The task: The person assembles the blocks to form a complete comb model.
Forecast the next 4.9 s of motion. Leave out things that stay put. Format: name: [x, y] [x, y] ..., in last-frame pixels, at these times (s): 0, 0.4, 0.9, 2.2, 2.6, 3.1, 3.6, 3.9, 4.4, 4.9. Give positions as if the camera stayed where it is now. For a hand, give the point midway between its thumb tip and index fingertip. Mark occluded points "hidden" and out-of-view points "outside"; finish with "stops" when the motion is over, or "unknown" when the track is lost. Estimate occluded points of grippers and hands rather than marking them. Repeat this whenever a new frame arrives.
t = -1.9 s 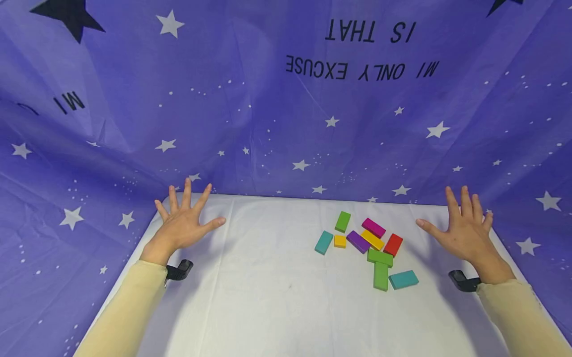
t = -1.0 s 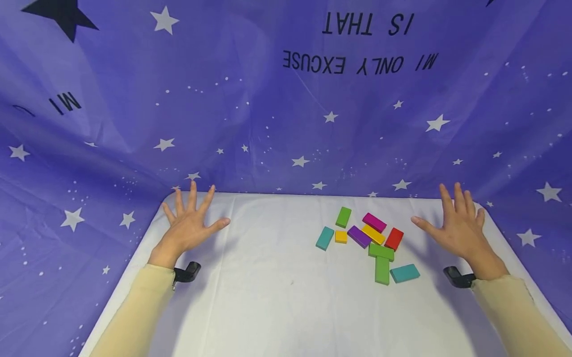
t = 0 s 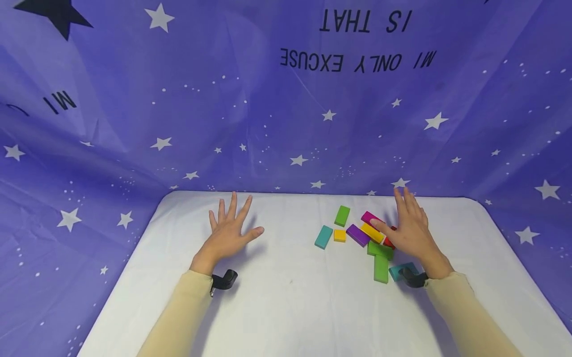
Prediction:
teal rectangular block: [324, 236] [324, 236] [324, 236] [324, 236] [324, 236] [322, 236] [307, 234] [297, 231] [284, 227] [278, 226]
left hand: [254, 213] [273, 220] [297, 223] [326, 237] [326, 237] [325, 238] [310, 234] [298, 232] [284, 227] [280, 226]
right hand: [385, 205] [365, 205] [350, 205] [340, 213] stops

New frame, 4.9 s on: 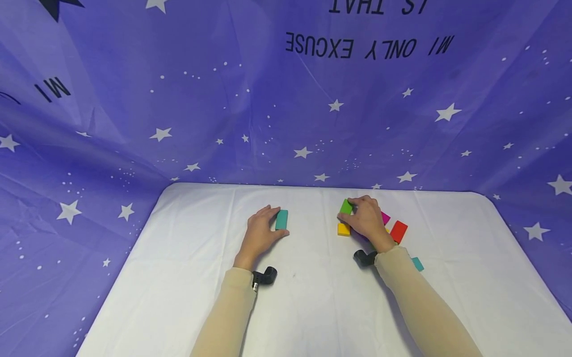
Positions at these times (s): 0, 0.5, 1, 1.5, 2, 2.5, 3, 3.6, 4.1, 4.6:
green rectangular block: [346, 208] [346, 208] [346, 208] [346, 208] [340, 205] [322, 202] [304, 198] [291, 196] [287, 198] [287, 200]
right hand: [344, 208] [344, 208] [344, 207] [344, 209] [339, 206] [320, 203] [302, 198] [288, 198] [284, 198] [284, 199]

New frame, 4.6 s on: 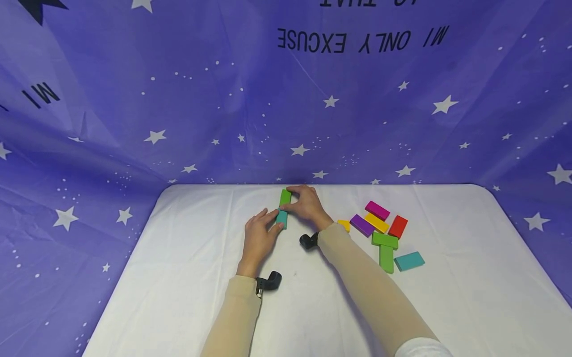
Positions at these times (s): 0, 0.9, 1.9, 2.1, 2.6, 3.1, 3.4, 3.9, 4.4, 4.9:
right hand: [282, 197] [285, 197] [285, 195] [290, 194] [317, 197] [343, 214] [357, 223] [361, 227] stops

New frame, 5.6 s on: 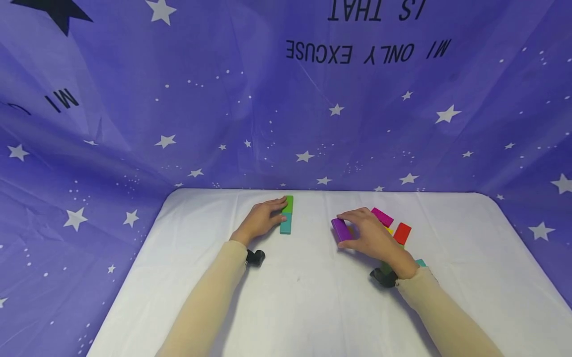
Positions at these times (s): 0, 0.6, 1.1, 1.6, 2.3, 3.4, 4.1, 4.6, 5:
purple rectangular block: [341, 231] [314, 235] [298, 239] [290, 243] [288, 246] stops
right hand: [337, 233] [309, 237] [293, 242] [285, 245] [285, 248] [281, 246] [282, 246] [304, 234] [331, 226]

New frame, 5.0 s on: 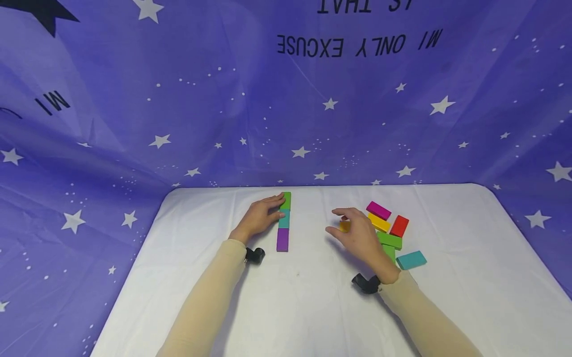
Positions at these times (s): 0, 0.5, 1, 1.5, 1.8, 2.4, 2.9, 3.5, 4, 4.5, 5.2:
small yellow square block: [345, 226] [345, 226] [343, 227] [338, 228] [339, 228] [339, 229] [329, 232] [310, 246] [291, 254] [282, 260] [282, 259]
right hand: [328, 221] [345, 225] [341, 228] [339, 229] [338, 229] [337, 230] [328, 234] [308, 248] [289, 257] [278, 263] [279, 263]

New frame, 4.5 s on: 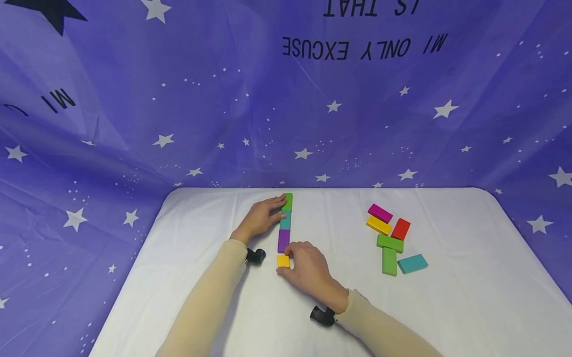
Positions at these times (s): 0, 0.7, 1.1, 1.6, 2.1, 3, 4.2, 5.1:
right hand: [280, 264] [280, 265] [281, 262] [281, 261] [293, 251] [363, 206] [379, 212] [374, 208]

